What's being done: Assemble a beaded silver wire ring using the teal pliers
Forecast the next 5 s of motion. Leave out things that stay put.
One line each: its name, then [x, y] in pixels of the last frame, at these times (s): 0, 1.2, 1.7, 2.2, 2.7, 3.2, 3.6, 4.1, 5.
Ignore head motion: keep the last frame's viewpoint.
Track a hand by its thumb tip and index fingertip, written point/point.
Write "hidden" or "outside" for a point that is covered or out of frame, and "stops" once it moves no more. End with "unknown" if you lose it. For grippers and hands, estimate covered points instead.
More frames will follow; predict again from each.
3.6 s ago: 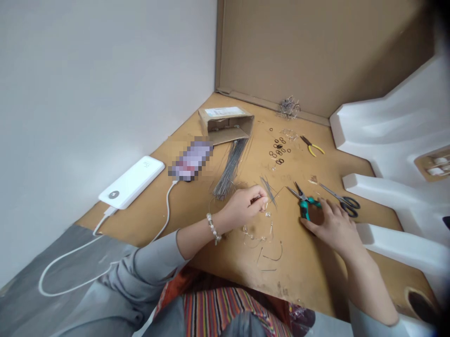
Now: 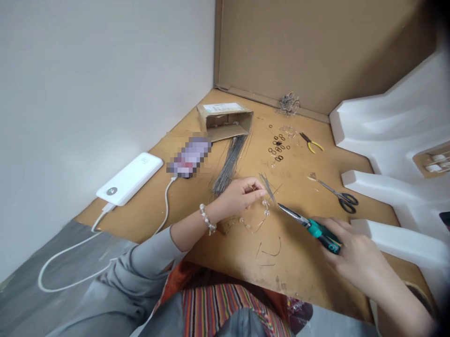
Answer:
teal-handled pliers: [311, 227] [303, 215] [306, 212] stops
beaded silver wire ring: [255, 213] [253, 220] [253, 217] [259, 218] [259, 217] [258, 217] [259, 216] [264, 218] [257, 218]
right hand: [320, 238]/[309, 222] [298, 219]/[307, 208] [268, 211]/[266, 212] [274, 206]/[274, 209] [278, 202]/[277, 206] [274, 204]/[275, 208] [278, 203]/[276, 207] [284, 203]/[284, 206] [270, 207]/[267, 206]

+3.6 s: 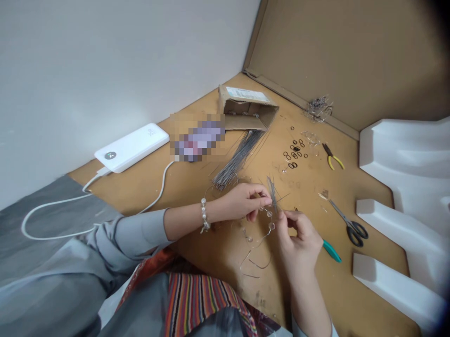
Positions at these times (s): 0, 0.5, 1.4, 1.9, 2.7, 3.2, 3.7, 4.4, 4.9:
teal-handled pliers: [327, 246] [327, 246] [327, 246] [327, 246] [327, 246] [306, 236] [320, 248] [292, 248] [289, 249]
beaded silver wire ring: [257, 225] [262, 228] [254, 225] [252, 225] [256, 230] [256, 222] [253, 228] [249, 239] [250, 240]
left hand: [273, 202]/[269, 207] [272, 201]/[268, 209] [272, 203]/[266, 211] [271, 204]/[269, 210] [273, 213]/[271, 216] [271, 200]/[266, 204] [274, 205]/[269, 210] [275, 215]/[269, 219] [275, 221]/[270, 223]
right hand: [282, 216]/[279, 219] [289, 218]/[288, 222] [272, 218]/[269, 215] [270, 215]/[267, 215] [278, 214]/[276, 218] [300, 244]/[315, 227] [315, 258]/[312, 237] [301, 260]/[282, 234] [298, 261]/[279, 236]

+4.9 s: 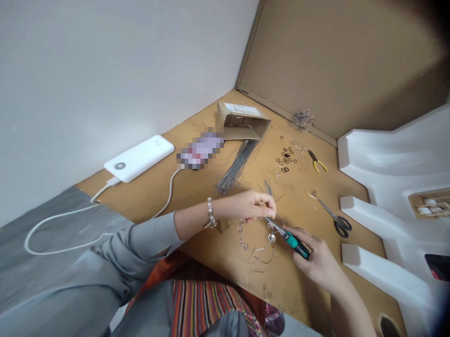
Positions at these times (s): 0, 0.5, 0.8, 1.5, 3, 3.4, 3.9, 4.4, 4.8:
teal-handled pliers: [290, 239] [290, 239] [290, 234] [300, 224] [328, 222] stops
beaded silver wire ring: [257, 234] [256, 232] [258, 228] [253, 220] [264, 221] [264, 211] [263, 210] [262, 214] [262, 213]
left hand: [276, 215]/[272, 218] [276, 214]/[272, 218] [276, 207]/[271, 210] [275, 196]/[269, 203] [275, 201]/[271, 206] [268, 190]/[266, 194] [272, 191]/[267, 196] [272, 197]/[266, 202] [272, 200]/[266, 198]
right hand: [297, 251]/[279, 230] [292, 244]/[282, 232] [291, 244]/[284, 226] [296, 230]/[299, 219] [274, 213]/[266, 219] [277, 213]/[268, 210] [277, 211]/[268, 212] [275, 213]/[269, 213] [279, 212]/[273, 214]

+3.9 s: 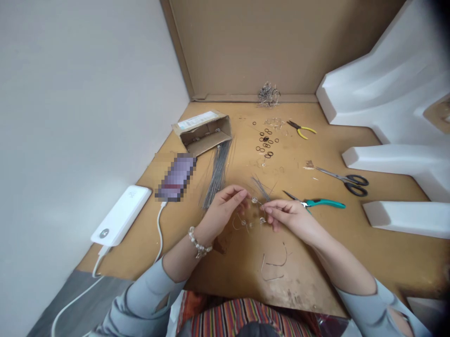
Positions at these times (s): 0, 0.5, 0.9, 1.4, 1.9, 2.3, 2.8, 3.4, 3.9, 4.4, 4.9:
left hand: [247, 192]/[248, 197] [251, 196]/[251, 203] [253, 199]/[250, 198] [244, 188]/[242, 190] [249, 194]/[249, 193] [255, 202]/[255, 206] [256, 207]/[257, 213] [257, 200]/[253, 204] [249, 192]/[247, 196] [246, 190]/[243, 194] [249, 194]/[247, 198]
right hand: [264, 209]/[261, 211] [264, 211]/[262, 212] [267, 209]/[265, 211] [263, 210]/[260, 204] [266, 204]/[259, 211] [265, 207]/[264, 219] [267, 210]/[262, 215] [264, 206]/[261, 214] [259, 213]/[261, 214] [261, 220]/[257, 197] [262, 223]/[255, 199]

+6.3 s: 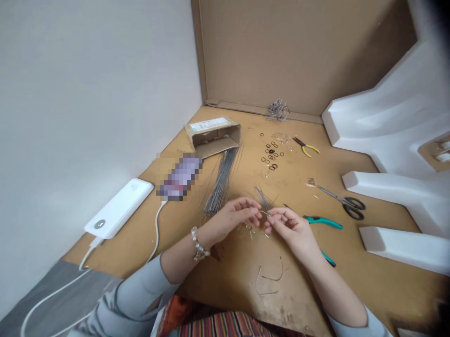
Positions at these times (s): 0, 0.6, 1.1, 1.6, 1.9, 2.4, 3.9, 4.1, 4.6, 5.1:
beaded silver wire ring: [255, 224] [261, 218] [257, 223] [251, 231] [251, 226] [246, 226] [249, 236] [246, 246] [246, 242] [253, 240]
left hand: [261, 211]/[261, 210] [259, 209]/[258, 203] [253, 204]/[255, 207] [257, 209]/[257, 209] [254, 203]/[251, 209] [252, 200]/[250, 205] [255, 210]/[253, 225] [254, 219]/[250, 233] [253, 221]/[247, 232] [259, 229]/[253, 226]
right hand: [269, 219]/[268, 215] [274, 213]/[274, 211] [277, 210]/[269, 210] [264, 226]/[262, 217] [270, 221]/[265, 214] [259, 242]/[254, 226] [265, 234]/[265, 239] [277, 218]/[275, 223] [279, 199]/[277, 202] [281, 204]/[279, 203]

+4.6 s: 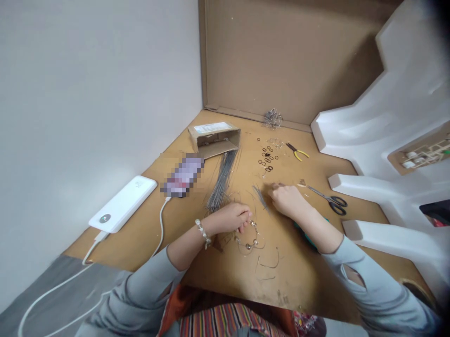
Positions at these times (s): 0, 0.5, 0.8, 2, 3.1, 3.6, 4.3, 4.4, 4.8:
short thin silver wire: hidden hidden [255, 200] [256, 207] [258, 203] [257, 206] [258, 210] [257, 209] [256, 206]
left hand: [253, 215]/[248, 224] [259, 221]/[253, 220] [250, 203]/[250, 204] [257, 204]/[253, 206] [258, 203]/[253, 205] [260, 206]/[257, 207] [258, 207]/[252, 210] [258, 207]/[252, 210] [256, 204]/[249, 209]
right hand: [275, 196]/[273, 199] [277, 200]/[275, 200] [263, 204]/[259, 207] [259, 210]/[260, 211] [259, 205]/[260, 207] [259, 212]/[258, 197] [304, 238]/[299, 208] [307, 237]/[299, 210] [302, 226]/[302, 216]

